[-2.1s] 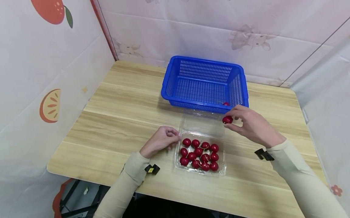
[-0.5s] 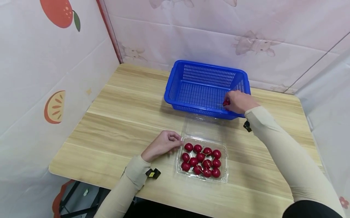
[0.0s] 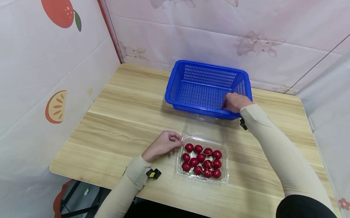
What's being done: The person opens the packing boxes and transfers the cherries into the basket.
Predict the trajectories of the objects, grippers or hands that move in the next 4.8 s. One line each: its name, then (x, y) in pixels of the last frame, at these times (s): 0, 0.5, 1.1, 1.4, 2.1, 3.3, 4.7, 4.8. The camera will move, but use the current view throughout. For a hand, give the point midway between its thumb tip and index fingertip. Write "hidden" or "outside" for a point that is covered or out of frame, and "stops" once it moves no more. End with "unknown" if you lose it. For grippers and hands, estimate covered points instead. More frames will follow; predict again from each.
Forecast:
red cherry: (198, 149) (198, 149) (198, 149) (198, 149) (198, 149) (195, 151) (210, 136) (213, 132)
right hand: (221, 109) (221, 107) (223, 105) (214, 121) (203, 146) (194, 156) (206, 139) (208, 134)

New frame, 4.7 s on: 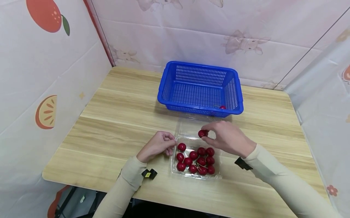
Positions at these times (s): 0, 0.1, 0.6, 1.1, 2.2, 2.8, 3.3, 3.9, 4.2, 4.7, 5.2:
red cherry: (203, 133) (206, 129) (219, 107) (222, 96) (218, 105) stops
right hand: (199, 136) (201, 132) (215, 109) (218, 99) (214, 107) (215, 107) (218, 101) (207, 130) (203, 140) (192, 158) (190, 159)

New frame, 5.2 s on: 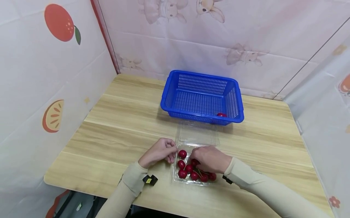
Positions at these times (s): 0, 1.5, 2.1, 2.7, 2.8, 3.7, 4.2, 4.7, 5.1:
red cherry: (194, 162) (205, 141) (218, 115) (221, 107) (220, 107) (213, 109) (210, 112) (203, 111) (203, 111)
right hand: (191, 164) (201, 145) (212, 117) (216, 110) (214, 110) (207, 114) (207, 114) (211, 113) (206, 135)

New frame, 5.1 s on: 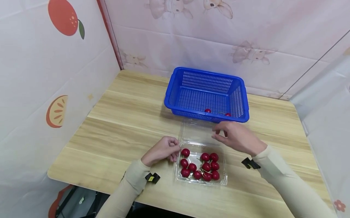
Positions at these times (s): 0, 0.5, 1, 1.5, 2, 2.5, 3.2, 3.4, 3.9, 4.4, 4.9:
red cherry: (205, 157) (205, 157) (205, 157) (204, 158) (202, 159) (207, 154) (215, 139) (217, 134) (223, 120) (226, 110) (227, 107)
right hand: (210, 135) (210, 146) (205, 154) (203, 161) (200, 162) (203, 158) (210, 143) (212, 138) (218, 122) (221, 112) (221, 110)

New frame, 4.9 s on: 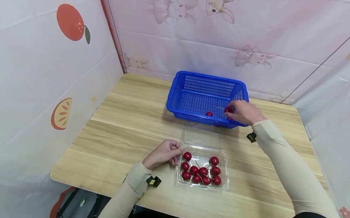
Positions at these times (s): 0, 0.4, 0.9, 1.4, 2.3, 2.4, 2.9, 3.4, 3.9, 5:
red cherry: (229, 110) (228, 114) (227, 116) (221, 112) stops
red cherry: (187, 156) (187, 156) (187, 156) (187, 156) (187, 156) (187, 157) (191, 157) (196, 158) (201, 158) (232, 110)
right hand: (223, 113) (223, 116) (222, 119) (223, 117) (188, 159) (188, 160) (191, 163) (193, 165) (196, 162) (224, 112)

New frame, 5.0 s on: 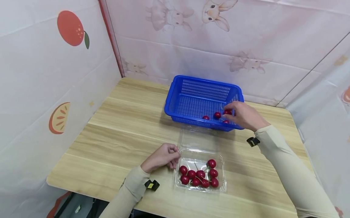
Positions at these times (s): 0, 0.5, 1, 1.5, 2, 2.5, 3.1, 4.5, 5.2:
red cherry: (212, 163) (212, 163) (212, 163) (212, 163) (212, 163) (212, 163) (211, 163) (213, 161) (225, 137)
right hand: (220, 115) (223, 117) (226, 120) (225, 117) (217, 129) (210, 151) (210, 164) (209, 165) (219, 139)

